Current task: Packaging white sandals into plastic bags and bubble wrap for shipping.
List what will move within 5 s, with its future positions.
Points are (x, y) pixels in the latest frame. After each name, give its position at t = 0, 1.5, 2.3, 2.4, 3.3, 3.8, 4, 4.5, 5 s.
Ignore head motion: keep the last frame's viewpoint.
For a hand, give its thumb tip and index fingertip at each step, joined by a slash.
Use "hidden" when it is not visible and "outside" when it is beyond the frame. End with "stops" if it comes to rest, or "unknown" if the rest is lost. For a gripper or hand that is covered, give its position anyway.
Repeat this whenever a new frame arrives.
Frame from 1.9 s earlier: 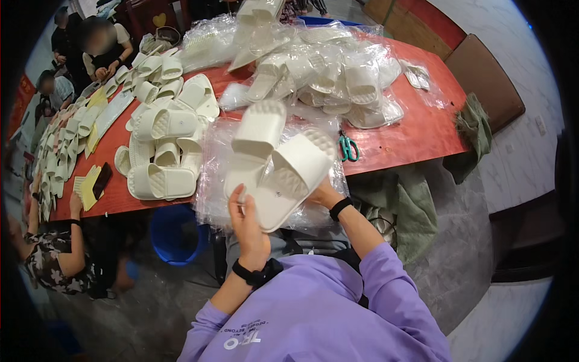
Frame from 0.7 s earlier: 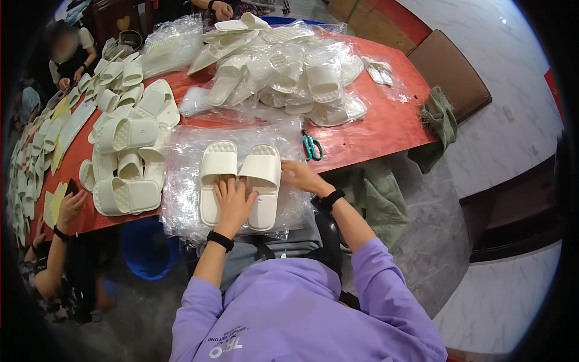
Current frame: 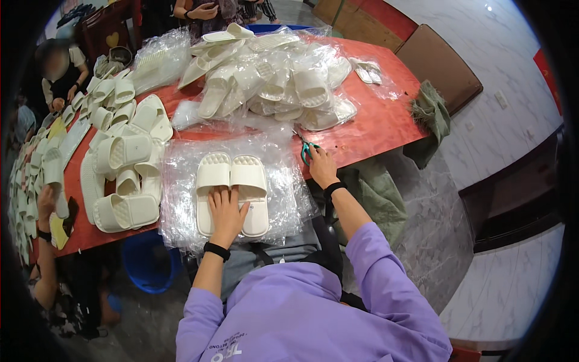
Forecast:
left hand: (247, 204)/(235, 186) (248, 203)/(235, 186) (245, 234)/(245, 226) (237, 240)/(239, 233) (224, 243)/(221, 237) (224, 221)/(221, 223) (228, 214)/(225, 214) (230, 211)/(225, 212) (233, 208)/(224, 193)
right hand: (310, 162)/(312, 145) (430, 140)/(424, 142) (347, 201)/(366, 185) (338, 185)/(343, 181) (237, 211)/(240, 187) (260, 194)/(257, 191) (272, 158)/(271, 158) (261, 155)/(264, 155) (218, 162)/(217, 162)

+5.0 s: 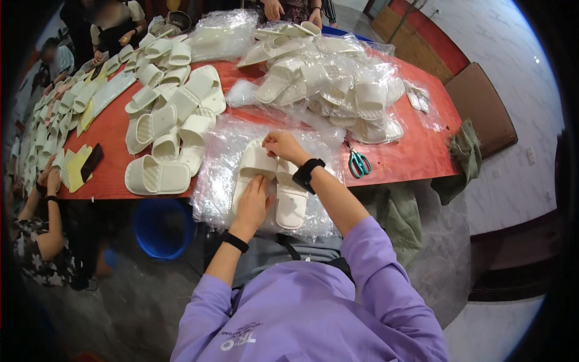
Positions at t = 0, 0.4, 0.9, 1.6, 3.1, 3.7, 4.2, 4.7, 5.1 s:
white slide sandal: (254, 176) (255, 172) (256, 179) (256, 179) (256, 179) (256, 179) (256, 180) (147, 138) (147, 138)
white slide sandal: (291, 188) (291, 188) (291, 188) (291, 188) (291, 188) (291, 188) (289, 187) (159, 103) (159, 103)
left hand: (271, 195)/(266, 179) (269, 194)/(266, 179) (268, 159)/(273, 151) (271, 154)/(273, 153) (277, 156)/(278, 156) (274, 157)/(275, 159) (259, 145)/(262, 148) (117, 84)/(109, 79) (268, 200)/(270, 184)
right hand: (266, 148)/(265, 147) (268, 137)/(266, 136) (276, 159)/(272, 156) (285, 153)/(283, 148) (282, 155)/(281, 153) (277, 157)/(279, 157) (308, 161)/(304, 155) stops

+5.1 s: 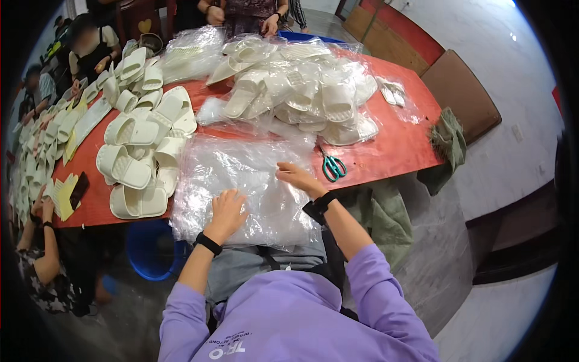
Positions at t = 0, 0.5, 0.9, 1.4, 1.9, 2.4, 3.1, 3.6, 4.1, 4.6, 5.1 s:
white slide sandal: (242, 96) (242, 96) (234, 95) (218, 73) (248, 167) (248, 167) (248, 167) (248, 167) (248, 167) (248, 167) (243, 167)
white slide sandal: (266, 96) (266, 96) (256, 95) (238, 85) (257, 200) (257, 200) (257, 200) (257, 200) (257, 200) (257, 200) (259, 194)
clear plastic bag: (258, 95) (267, 95) (253, 97) (240, 80) (248, 189) (247, 191) (253, 190) (256, 191) (252, 191) stops
left hand: (247, 213)/(247, 197) (251, 218)/(249, 198) (250, 220)/(248, 200) (247, 205)/(239, 178) (214, 208)/(212, 197) (179, 186)/(194, 188) (207, 204)/(195, 190) (205, 223)/(204, 212) (184, 207)/(195, 198) (229, 206)/(249, 196) (245, 202)/(247, 196)
right hand: (279, 171)/(277, 163) (306, 82)/(304, 88) (286, 80)/(288, 86) (294, 93)/(286, 92) (305, 219)/(302, 226) (283, 189)/(295, 167) (288, 181)/(292, 165) (308, 233)/(309, 224) (313, 199)/(314, 194) (273, 183)/(274, 161) (269, 192)/(272, 166)

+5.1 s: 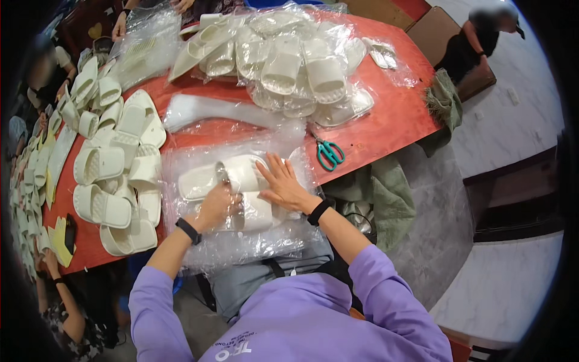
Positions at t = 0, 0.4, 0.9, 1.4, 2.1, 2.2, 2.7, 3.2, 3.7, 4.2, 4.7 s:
white slide sandal: (224, 177) (118, 230) (208, 234) (208, 217) (204, 227) (204, 227) (204, 227) (204, 227) (204, 227) (204, 227) (209, 216)
white slide sandal: (249, 211) (150, 222) (259, 243) (250, 217) (240, 238) (240, 238) (240, 238) (240, 238) (240, 238) (240, 238) (249, 219)
teal-handled scissors: (327, 152) (327, 152) (327, 152) (321, 145) (332, 202) (309, 225) (268, 235) (344, 160) (340, 149) (337, 154) (337, 154)
left hand: (236, 209)/(236, 202) (132, 223)/(133, 226) (248, 225)/(236, 215) (248, 228)/(236, 209) (234, 233)/(232, 229) (232, 233)/(231, 229) (229, 232)/(228, 228) (158, 253)/(163, 250) (123, 303)/(128, 302) (146, 278)/(140, 272) (225, 243)/(206, 224)
right hand: (260, 195)/(258, 164) (257, 207)/(250, 169) (259, 198)/(255, 166) (322, 145)/(321, 135) (328, 207)/(318, 191) (310, 235)/(297, 220) (264, 241)/(265, 241) (337, 160)/(336, 155) (340, 141)/(342, 135) (258, 234)/(247, 213) (271, 223)/(260, 202)

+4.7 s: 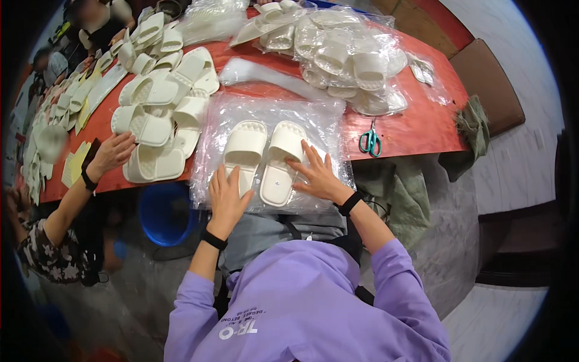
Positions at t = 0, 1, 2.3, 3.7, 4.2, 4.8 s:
white slide sandal: (242, 157) (255, 160) (262, 163) (262, 163) (262, 163) (257, 160)
white slide sandal: (282, 162) (292, 161) (292, 161) (295, 158) (295, 164) (295, 164)
left hand: (248, 192)/(236, 168) (266, 194)/(260, 174) (326, 187)/(327, 164) (270, 179)/(267, 177) (275, 174)/(272, 168) (279, 180)/(268, 158)
right hand: (296, 186)/(291, 164) (341, 111)/(339, 110) (376, 153)/(378, 144) (290, 175)/(288, 160) (313, 121)/(311, 122) (251, 140)/(244, 137)

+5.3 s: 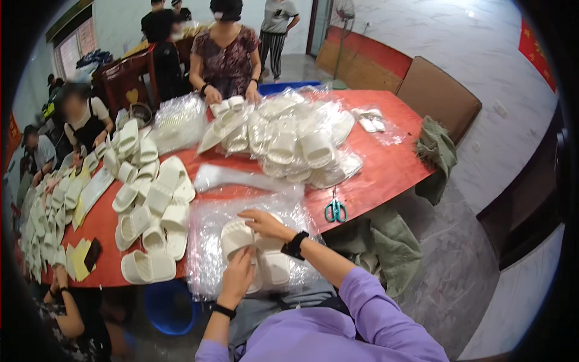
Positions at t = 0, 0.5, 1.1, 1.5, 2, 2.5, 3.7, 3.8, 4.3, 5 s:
white slide sandal: (240, 252) (243, 261) (243, 261) (243, 261) (243, 261) (243, 261) (243, 261) (243, 261) (239, 262) (142, 234)
white slide sandal: (272, 251) (272, 251) (272, 251) (272, 251) (272, 251) (272, 251) (272, 251) (272, 251) (266, 252) (159, 204)
left hand: (253, 266)/(249, 251) (248, 231)/(248, 223) (248, 223)/(249, 223) (252, 219)/(253, 218) (249, 228)/(250, 227) (252, 227)/(253, 226) (256, 224)/(256, 224) (257, 224)/(257, 225) (231, 222)/(233, 223) (134, 203)/(129, 192)
right hand: (246, 224)/(239, 215) (258, 230)/(249, 227) (263, 216)/(261, 213) (267, 211)/(265, 210) (263, 222)/(259, 219) (264, 221)/(262, 220) (262, 221)/(263, 222) (263, 221)/(264, 222) (288, 216)/(284, 212) (282, 226)/(280, 216)

